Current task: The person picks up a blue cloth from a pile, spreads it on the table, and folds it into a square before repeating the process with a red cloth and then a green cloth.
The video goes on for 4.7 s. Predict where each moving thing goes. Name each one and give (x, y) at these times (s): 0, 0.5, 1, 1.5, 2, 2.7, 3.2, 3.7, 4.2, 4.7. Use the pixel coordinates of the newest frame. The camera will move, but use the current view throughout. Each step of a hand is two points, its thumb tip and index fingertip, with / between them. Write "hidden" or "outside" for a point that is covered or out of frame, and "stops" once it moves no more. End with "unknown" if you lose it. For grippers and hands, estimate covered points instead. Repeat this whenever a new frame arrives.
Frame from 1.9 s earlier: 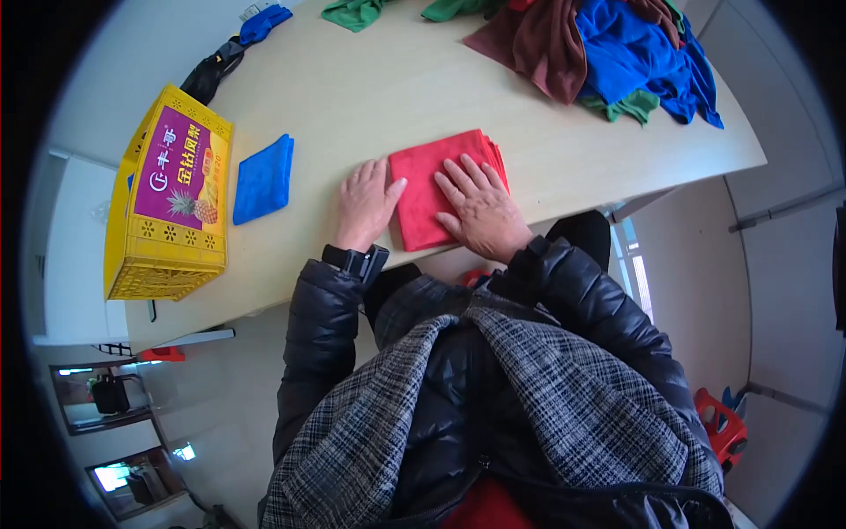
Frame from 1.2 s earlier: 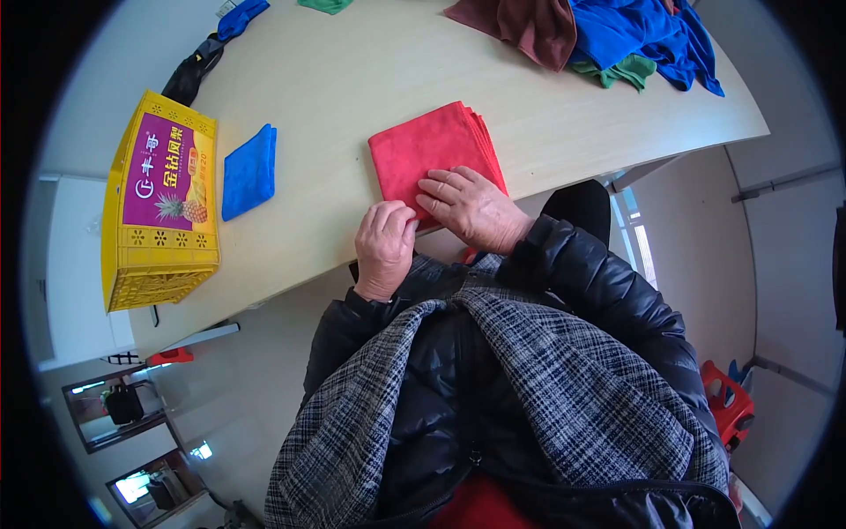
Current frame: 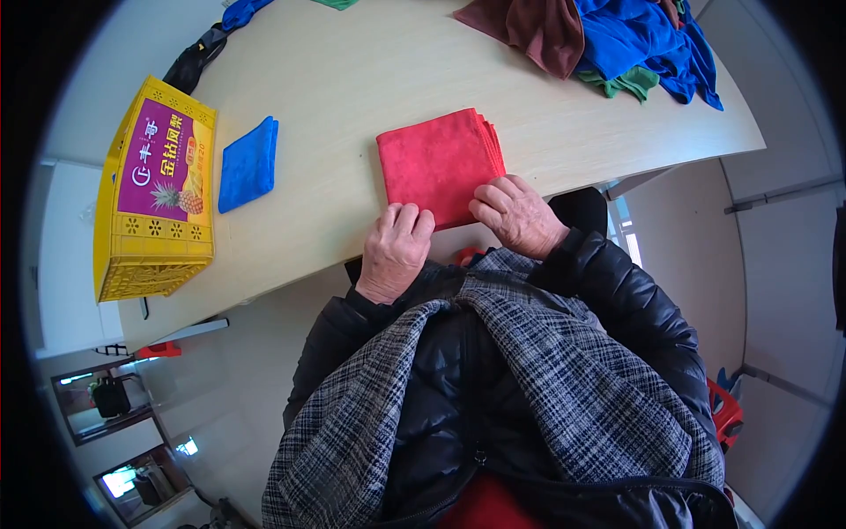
red cloth: (440, 169) (433, 164) (434, 160) (425, 158) (424, 166) (429, 162) (430, 165) (424, 169) stops
left hand: (419, 232)/(424, 215) (420, 228)/(420, 211) (414, 230)/(420, 206) (412, 237)/(428, 209) (414, 237)/(424, 214) (413, 164)/(388, 129) (435, 224)/(419, 178) (323, 149)/(357, 146) (385, 139)/(381, 141) (399, 154)/(395, 151)
right hand: (491, 223)/(473, 207) (495, 216)/(475, 199) (399, 197)/(396, 158) (436, 187)/(438, 145) (430, 165)/(430, 120) (424, 163)/(427, 122) (432, 162)/(434, 124) (394, 233)/(383, 190) (370, 259)/(367, 252) (374, 264)/(367, 259)

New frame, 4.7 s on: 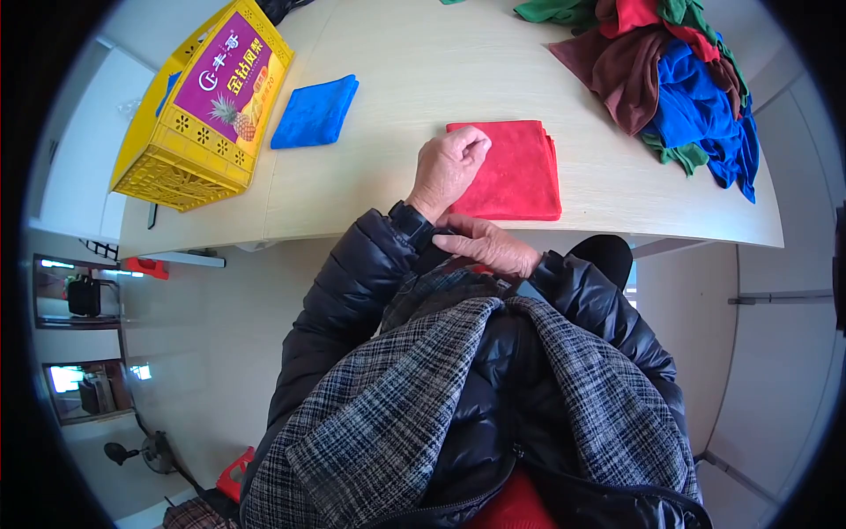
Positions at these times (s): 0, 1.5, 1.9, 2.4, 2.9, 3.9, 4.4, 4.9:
red cloth: (504, 171) (499, 167) (502, 166) (500, 165) (500, 166) (472, 186) (379, 211) (303, 93)
left hand: (484, 148)/(480, 145) (466, 173)/(449, 143) (479, 186)/(473, 148) (497, 163)/(482, 127) (493, 172)/(481, 133) (419, 223)/(407, 216) (348, 210)/(359, 196) (287, 99)/(294, 95)
right hand: (434, 237)/(424, 232) (495, 170)/(505, 132) (500, 178)/(506, 144) (498, 162)/(502, 124) (522, 161)/(533, 131) (487, 189)/(496, 150) (481, 199)/(481, 163) (511, 196)/(512, 165)

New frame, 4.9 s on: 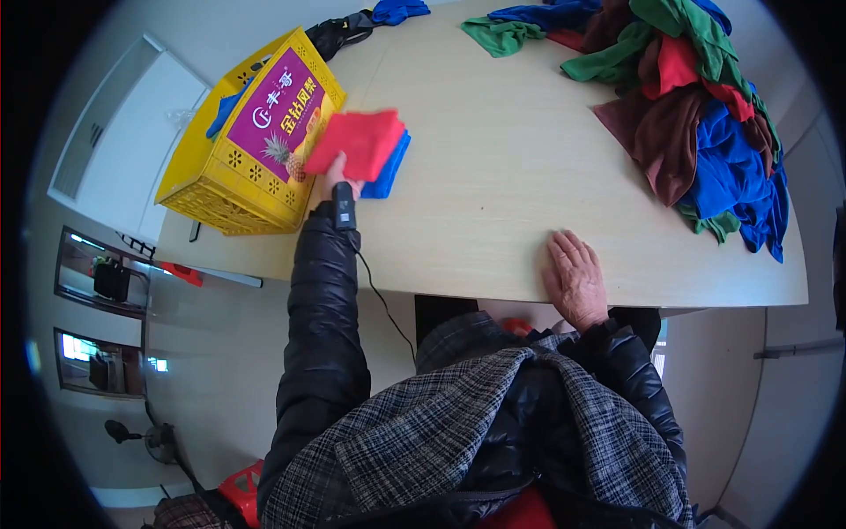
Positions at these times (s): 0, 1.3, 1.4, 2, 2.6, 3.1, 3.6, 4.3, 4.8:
green cloth: (701, 34) (701, 34) (701, 34) (701, 34) (701, 34) (709, 36) (538, 209) (538, 230) (554, 182)
brown cloth: (658, 139) (660, 126) (660, 123) (665, 120) (656, 118) stops
left hand: (340, 149)/(347, 144) (429, 236)/(428, 238) (431, 237)/(430, 239) (442, 245)/(441, 246) (449, 242)/(450, 243) (448, 243)/(447, 244) (449, 247)/(446, 243) (481, 227)/(467, 191) (374, 102)/(385, 112)
right hand: (551, 272)/(554, 241) (672, 155)/(672, 157) (657, 145)/(656, 149) (653, 159)/(652, 165) (754, 98)/(749, 91) (728, 69)/(727, 68) (552, 244)/(547, 241) (614, 235)/(603, 235) (711, 154)/(695, 149)

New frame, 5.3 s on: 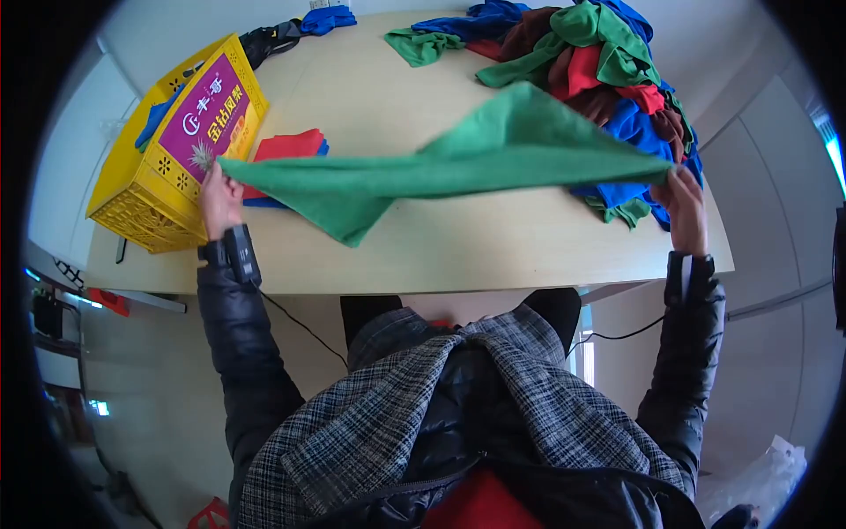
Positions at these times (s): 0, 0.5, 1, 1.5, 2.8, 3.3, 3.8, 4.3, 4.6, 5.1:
green cloth: (447, 165) (436, 249) (423, 247) (441, 220) (419, 212) (406, 226) (412, 222) (417, 227) (432, 225) (421, 186)
left hand: (215, 159)/(225, 162) (259, 227)/(261, 218) (250, 235)/(251, 222) (204, 184)/(205, 182) (305, 128)/(312, 134) (433, 196)/(429, 196) (439, 208)/(440, 208) (401, 148)/(401, 147) (415, 153)/(408, 151) (356, 48)/(346, 51)
right hand: (674, 169)/(663, 163) (595, 231)/(595, 227) (536, 200)/(529, 191) (652, 177)/(660, 175) (525, 132)/(522, 139) (434, 201)/(434, 203) (439, 216)/(431, 210) (442, 230)/(436, 227) (438, 247)/(431, 241) (528, 199)/(520, 188)

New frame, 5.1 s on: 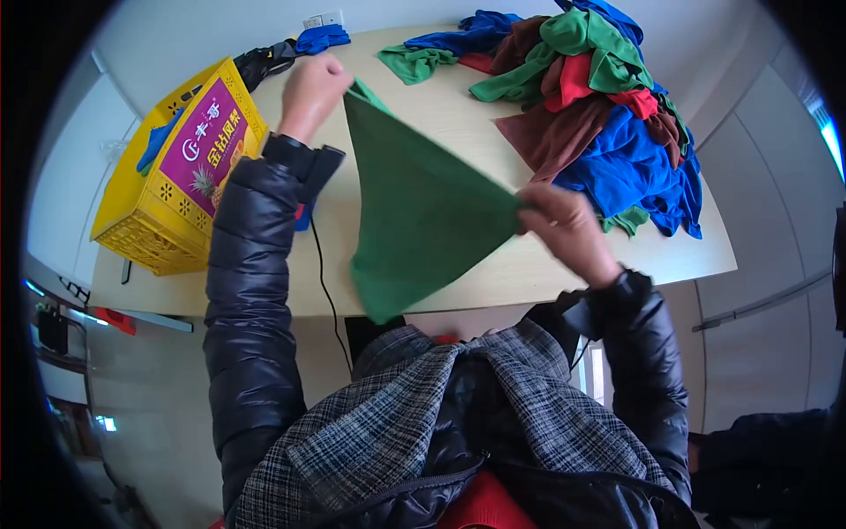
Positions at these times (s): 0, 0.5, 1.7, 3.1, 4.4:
green cloth: (416, 209) (442, 145) (434, 223) (427, 232) (433, 232)
left hand: (346, 73)/(337, 77) (295, 37)/(293, 47) (332, 267)/(337, 264) (385, 157)/(390, 156) (348, 161)/(347, 159)
right hand: (521, 219)/(512, 208) (596, 126)/(587, 113) (512, 283)/(504, 278) (470, 299)/(462, 265) (534, 263)/(539, 264)

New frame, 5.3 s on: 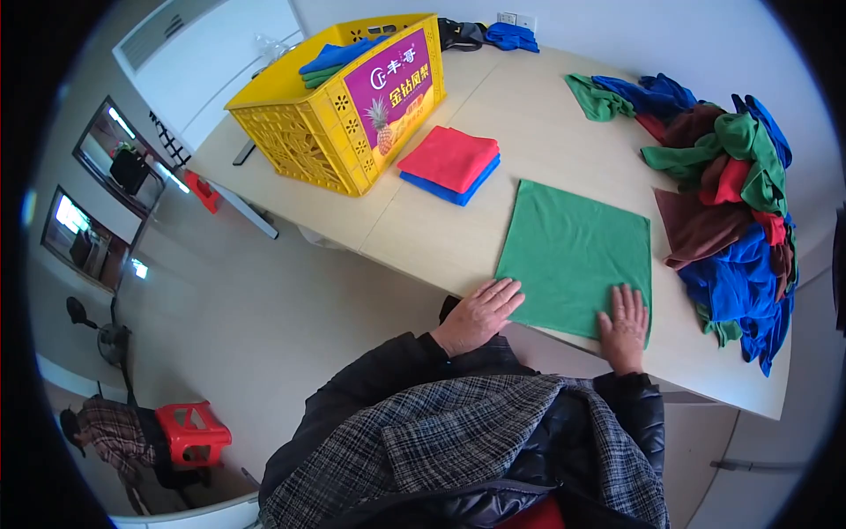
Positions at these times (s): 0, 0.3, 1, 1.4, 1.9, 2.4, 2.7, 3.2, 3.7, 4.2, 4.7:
left hand: (506, 324)/(523, 295) (498, 320)/(509, 298) (501, 294)/(502, 288) (501, 285)/(499, 279) (505, 230)/(497, 227) (518, 199)/(513, 188) (507, 240)/(502, 214) (493, 254)/(493, 228) (550, 275)/(557, 249) (535, 273)/(537, 241) (576, 318)/(582, 286)
right hand: (605, 316)/(619, 288) (644, 333)/(661, 308) (596, 343)/(606, 306) (640, 340)/(635, 321) (656, 302)/(653, 299) (643, 259)/(646, 257) (641, 294)/(649, 284) (637, 319)/(646, 304) (601, 284)/(613, 262) (620, 290)/(638, 270) (628, 281)/(631, 271)

